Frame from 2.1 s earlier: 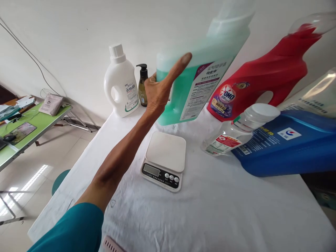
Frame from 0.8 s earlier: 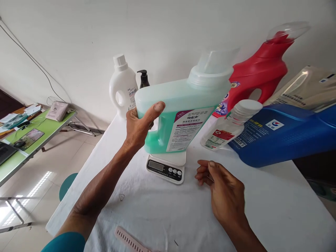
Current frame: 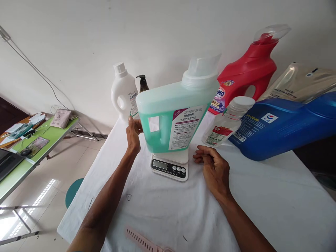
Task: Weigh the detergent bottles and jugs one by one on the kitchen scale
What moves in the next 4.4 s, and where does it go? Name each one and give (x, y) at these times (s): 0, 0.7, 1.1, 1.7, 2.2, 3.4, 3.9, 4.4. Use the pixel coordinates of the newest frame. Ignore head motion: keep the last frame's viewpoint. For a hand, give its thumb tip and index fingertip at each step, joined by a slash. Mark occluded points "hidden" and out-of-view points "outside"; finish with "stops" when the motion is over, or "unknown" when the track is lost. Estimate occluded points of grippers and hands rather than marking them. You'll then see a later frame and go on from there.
translucent green detergent jug: (175, 115) (175, 115) (175, 115) (175, 115) (175, 115) (173, 82) (163, 89) hidden
left hand: (130, 116)/(142, 129) (145, 127)/(143, 139) (146, 129)/(145, 139) (139, 124)/(142, 136) (110, 106)/(130, 114) (164, 57)/(160, 72) (159, 70)/(153, 84) unknown
right hand: (203, 152)/(197, 148) (197, 151)/(193, 150) (196, 150)/(194, 150) (196, 150)/(194, 151) (196, 151)/(195, 151) (199, 150)/(194, 151) stops

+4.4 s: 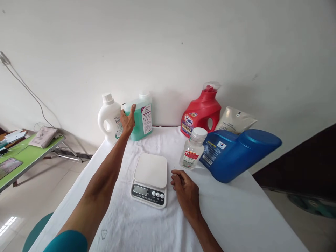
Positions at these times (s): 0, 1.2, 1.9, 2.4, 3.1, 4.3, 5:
small clear bottle with white cap: (193, 149) (174, 131) (150, 152) stops
right hand: (174, 173)/(171, 173) (174, 174)/(170, 173) (172, 174)/(170, 173) (171, 175)/(169, 173) (171, 175)/(169, 173) (176, 182)/(175, 180) (176, 181)/(175, 181)

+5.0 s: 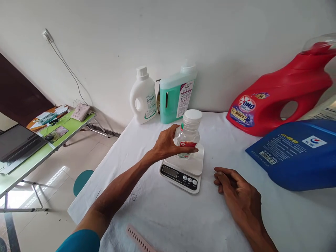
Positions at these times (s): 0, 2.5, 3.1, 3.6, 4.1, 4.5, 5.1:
small clear bottle with white cap: (188, 134) (152, 111) stops
blue plastic bottle: (299, 154) (224, 131) (213, 135) (210, 137) stops
left hand: (198, 150)/(184, 134) (157, 128)/(159, 137) (157, 128)/(160, 137) (159, 129)/(160, 137) (162, 132)/(161, 138) stops
right hand: (218, 172)/(214, 172) (186, 134)/(204, 126) (183, 138)/(200, 128) (229, 154)/(225, 158) (224, 166)/(215, 173) stops

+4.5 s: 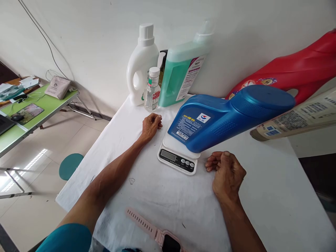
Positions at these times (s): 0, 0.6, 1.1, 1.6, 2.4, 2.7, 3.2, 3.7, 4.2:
blue plastic bottle: (219, 120) (219, 120) (218, 120) (186, 107) (134, 97) stops
beige squeeze tube: (298, 118) (298, 118) (298, 118) (298, 118) (298, 118) (298, 118) (298, 118) (316, 115) (222, 101)
left hand: (161, 115)/(161, 121) (163, 113)/(161, 121) (206, 133)/(198, 98) (183, 118)/(168, 96) (137, 99)/(123, 99) (139, 100)/(122, 95) (152, 121)/(151, 127) stops
right hand: (225, 150)/(213, 156) (225, 149)/(214, 155) (226, 148)/(212, 155) (226, 146)/(212, 154) (226, 146)/(211, 153) (230, 148)/(213, 154) (287, 118)/outside (262, 123)/(273, 123) (188, 123)/(195, 124)

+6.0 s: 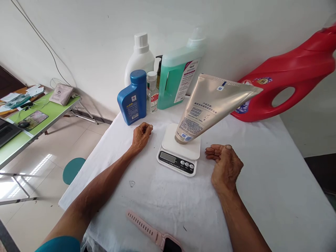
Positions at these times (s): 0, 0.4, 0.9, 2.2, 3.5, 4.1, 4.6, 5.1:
beige squeeze tube: (209, 105) (209, 105) (199, 108) (176, 85) stops
red OMO detergent jug: (284, 80) (284, 80) (284, 80) (284, 80) (275, 101) (243, 107) (210, 114) (212, 113)
left hand: (151, 126)/(151, 131) (152, 124)/(151, 130) (205, 139)/(189, 112) (180, 110)/(167, 97) (161, 122)/(162, 126) (161, 124)/(162, 127) (157, 122)/(160, 125) (157, 122)/(160, 125)
right hand: (227, 144)/(211, 148) (227, 142)/(211, 147) (232, 141)/(211, 147) (235, 141)/(212, 148) (284, 96)/(290, 108) unknown

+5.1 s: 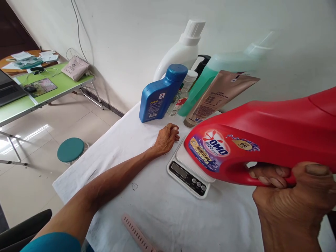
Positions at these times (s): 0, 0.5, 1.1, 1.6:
red OMO detergent jug: (262, 140) (267, 140) (270, 135) (270, 135)
right hand: (281, 158)/(300, 189) (288, 164)/(278, 166) (271, 186)/(248, 186) (264, 182)/(244, 185)

